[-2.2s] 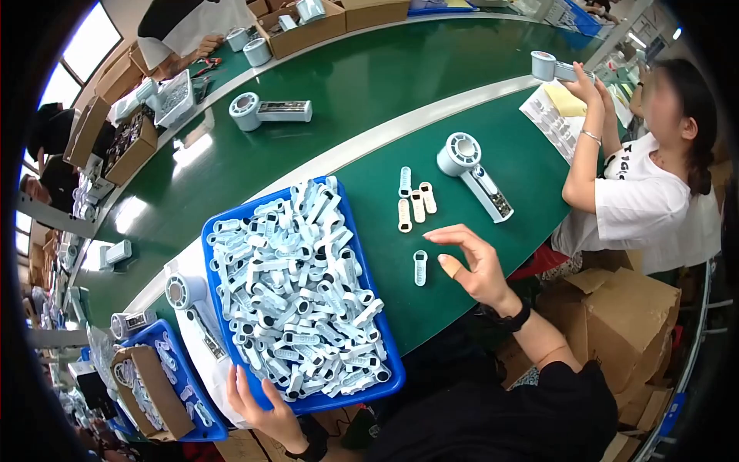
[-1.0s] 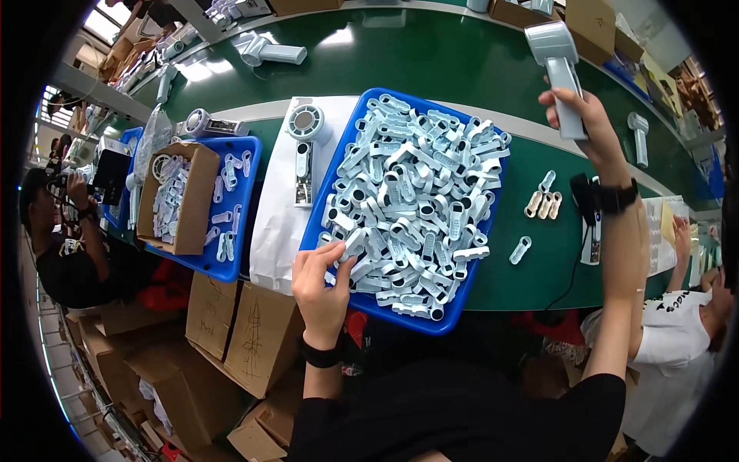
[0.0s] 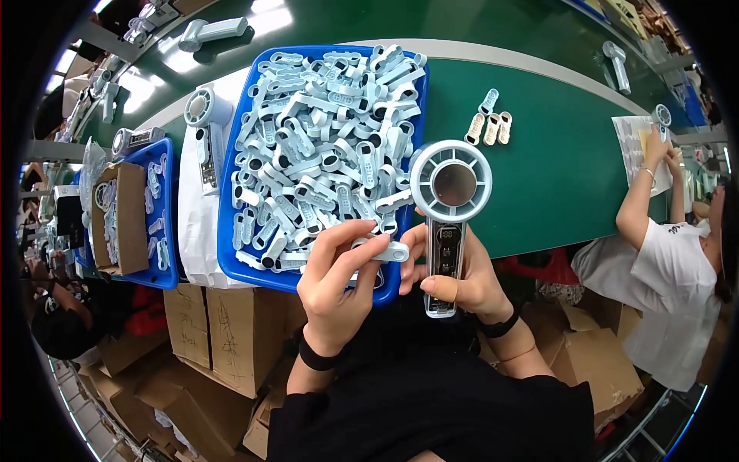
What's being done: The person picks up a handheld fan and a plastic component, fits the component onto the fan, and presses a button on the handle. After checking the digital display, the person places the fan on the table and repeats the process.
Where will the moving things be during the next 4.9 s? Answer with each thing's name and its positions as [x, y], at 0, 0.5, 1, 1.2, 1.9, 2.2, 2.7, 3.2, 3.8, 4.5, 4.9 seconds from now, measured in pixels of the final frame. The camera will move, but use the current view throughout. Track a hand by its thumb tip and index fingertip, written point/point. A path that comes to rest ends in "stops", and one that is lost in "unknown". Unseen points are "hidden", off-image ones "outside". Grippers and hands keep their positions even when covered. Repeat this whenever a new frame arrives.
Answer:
light blue handheld fan: [448, 219] [453, 217] [411, 209] [404, 211] [418, 208] [423, 219] [465, 206] [459, 203] [438, 221] [431, 191] [431, 178]
small light blue plastic button panel: [383, 249] [383, 250] [380, 256] [379, 257] [389, 242] [399, 255] [440, 248] [459, 249] [461, 243] [463, 235] [460, 221]
left hand: [376, 257]/[385, 237] [370, 253]/[378, 237] [383, 260]/[381, 223] [383, 258]/[375, 216] [389, 252]/[372, 214] [392, 255]/[386, 233] [430, 247]/[410, 221] [496, 251]/[460, 172] [443, 246]/[387, 168] [452, 229]/[356, 143] [447, 218]/[365, 127]
right hand: [424, 285]/[415, 204] [431, 282]/[419, 203] [392, 286]/[401, 210] [378, 292]/[393, 205] [377, 294]/[416, 195] [380, 277]/[432, 206] [417, 265]/[461, 184] [451, 280]/[431, 203] [484, 274]/[495, 173] [463, 258]/[457, 169] [463, 253]/[456, 158]

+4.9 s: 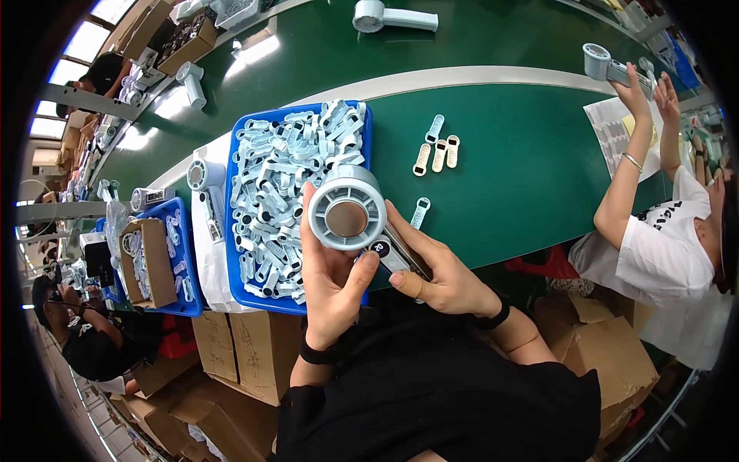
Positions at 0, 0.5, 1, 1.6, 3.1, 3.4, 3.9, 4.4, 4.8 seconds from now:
light blue handheld fan: [364, 224] [357, 211] [549, 128] [627, 78] stops
light blue handheld fan: [393, 17] [393, 17] [393, 17] [393, 17] [365, 186] [369, 188] [349, 214] [402, 264] [348, 236]
small light blue plastic button panel: [389, 256] [387, 247] [562, 145] hidden [552, 146] [552, 146] hidden hidden hidden
small light blue plastic button panel: hidden hidden hidden [273, 227] [353, 218] [362, 228] [370, 254] [377, 264] [383, 272]
left hand: [376, 256]/[310, 191] [379, 245]/[314, 187] [296, 242]/[275, 239] [288, 250]/[272, 227] [355, 226]/[349, 210] [357, 227]/[353, 215] [364, 253]/[369, 180] [405, 285]/[355, 236] [383, 270]/[317, 203]
right hand: [388, 284]/[387, 202] [374, 293]/[381, 198] [550, 158]/[561, 136] [474, 43]/[485, 7] [351, 255]/[374, 182] [351, 245]/[384, 183] [367, 287]/[355, 223] [433, 300]/[428, 198] [379, 295]/[385, 214]

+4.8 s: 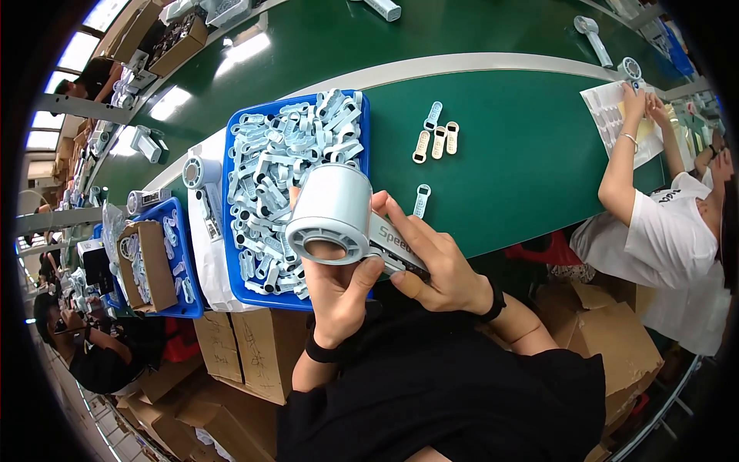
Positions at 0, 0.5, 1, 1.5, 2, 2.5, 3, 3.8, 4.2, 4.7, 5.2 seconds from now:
light blue handheld fan: [350, 225] [360, 218] [440, 143] [568, 107] stops
light blue handheld fan: [383, 8] [383, 8] [383, 8] [383, 8] outside outside [377, 170] [361, 179] [340, 211] [369, 202] [448, 129]
small light blue plastic button panel: [387, 262] [389, 248] [454, 171] [574, 120] stops
small light blue plastic button panel: hidden hidden hidden hidden [285, 221] [274, 247] [333, 202] [355, 216] [354, 248] [385, 230] [464, 145]
left hand: [388, 259]/[316, 194] [347, 258]/[280, 196] [311, 256]/[294, 225] [317, 248]/[300, 225] [292, 237]/[287, 215] [279, 253]/[266, 233] [339, 212]/[332, 185] [360, 224]/[343, 197] [351, 242]/[349, 176] [345, 230]/[316, 189] [319, 257]/[303, 227]
right hand: [384, 286]/[387, 202] [391, 265]/[389, 191] [443, 198]/[449, 153] [568, 131]/[576, 121] [469, 12]/outside outside [376, 239]/[373, 175] [348, 235]/[374, 178] [355, 277]/[346, 218] [374, 266]/[358, 214] [450, 166]/[457, 130]

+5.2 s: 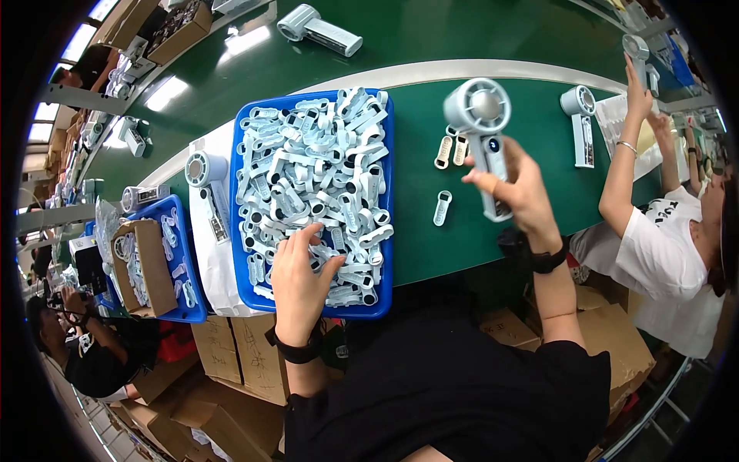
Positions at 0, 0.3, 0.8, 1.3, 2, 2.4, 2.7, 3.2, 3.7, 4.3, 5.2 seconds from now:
light blue handheld fan: [485, 141] [555, 109] [564, 115] stops
light blue handheld fan: [320, 30] [320, 30] [320, 30] [373, 5] [374, 189] [381, 193] [373, 210] [392, 227] [440, 289] [385, 249] [401, 236]
small light blue plastic button panel: [495, 157] [560, 118] [563, 122] [568, 126] stops
small light blue plastic button panel: hidden [336, 244] [303, 247] [283, 243] [369, 221] [378, 233] [377, 249] [400, 270] hidden hidden [418, 263]
left hand: [335, 260]/[320, 229] [334, 259]/[332, 243] [293, 252]/[301, 240] [291, 243]/[282, 218] [370, 230]/[358, 206] [377, 231]/[367, 213] [385, 253]/[364, 191] [417, 273]/[372, 197] [449, 298]/[414, 252] [415, 285]/[356, 209] [398, 256]/[343, 188]
right hand: [476, 175]/[481, 138] [549, 126]/[559, 112] [462, 83]/[473, 40] [382, 24]/[392, 27] [364, 266]/[388, 179] [365, 250]/[401, 183] [376, 268]/[378, 196] [406, 296]/[389, 224] [472, 305]/[470, 211] [411, 303]/[435, 219] [418, 290]/[427, 209]

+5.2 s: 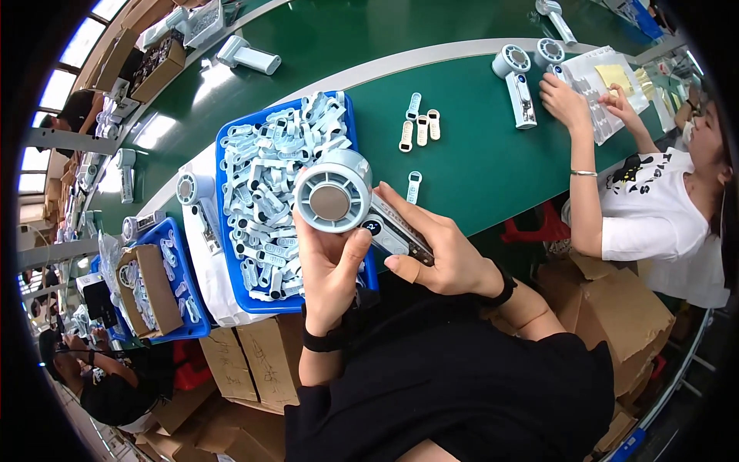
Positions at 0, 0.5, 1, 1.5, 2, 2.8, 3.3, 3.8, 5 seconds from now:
light blue handheld fan: [356, 208] [364, 202] [364, 195] [374, 179] [378, 208] [476, 89] stops
light blue handheld fan: [248, 55] [248, 55] [248, 55] [248, 55] [248, 55] [248, 55] [248, 55] outside [362, 165]
small light blue plastic button panel: [385, 237] [393, 227] [395, 222] [408, 203] [416, 226] [487, 101] hidden hidden [492, 97]
small light blue plastic button panel: hidden hidden hidden hidden hidden hidden [294, 210] [269, 265] [352, 200]
left hand: [364, 233]/[308, 181] [360, 224]/[307, 174] [369, 216]/[313, 169] [387, 215]/[313, 159] [398, 224]/[401, 208] [301, 224]/[289, 208] [296, 218]/[290, 206] [278, 268]/[260, 253] [352, 208]/[342, 190]
right hand: [388, 263]/[384, 184] [399, 243]/[385, 183] [399, 257]/[391, 174] [408, 250]/[391, 169] [427, 269]/[392, 193] [484, 118]/[489, 103] [467, 76]/[481, 43] [408, 11]/outside [351, 240]/[366, 160]

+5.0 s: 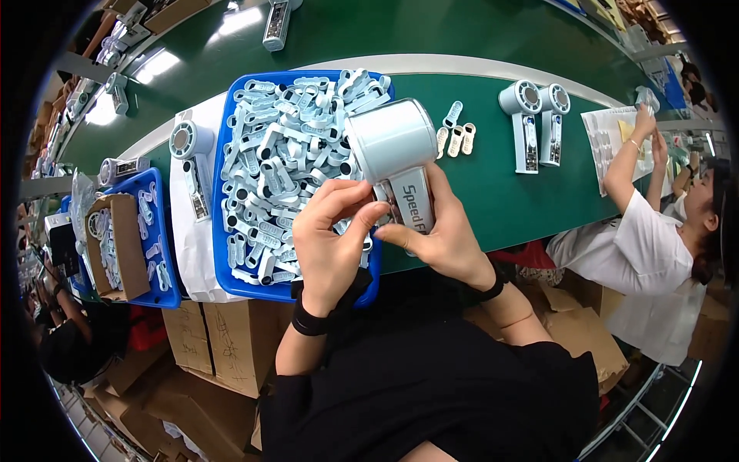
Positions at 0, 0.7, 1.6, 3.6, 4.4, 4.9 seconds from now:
light blue handheld fan: [400, 164] [401, 180] [445, 246] [573, 138] [554, 161] [554, 161]
light blue handheld fan: [278, 21] [278, 21] [278, 21] [278, 21] [497, 13] [525, 20]
small light blue plastic button panel: [381, 199] [394, 221] hidden [571, 144] hidden hidden
left hand: [380, 207]/[373, 185] [405, 219]/[383, 162] [447, 272]/[413, 211] [326, 229]/[310, 210] [304, 228]/[304, 208] [291, 227]/[292, 193]
right hand: [373, 242]/[404, 159] [387, 251]/[392, 175] [457, 312]/[459, 204] [557, 154]/[554, 145] [480, 20]/[498, 19] [505, 30]/[513, 33]

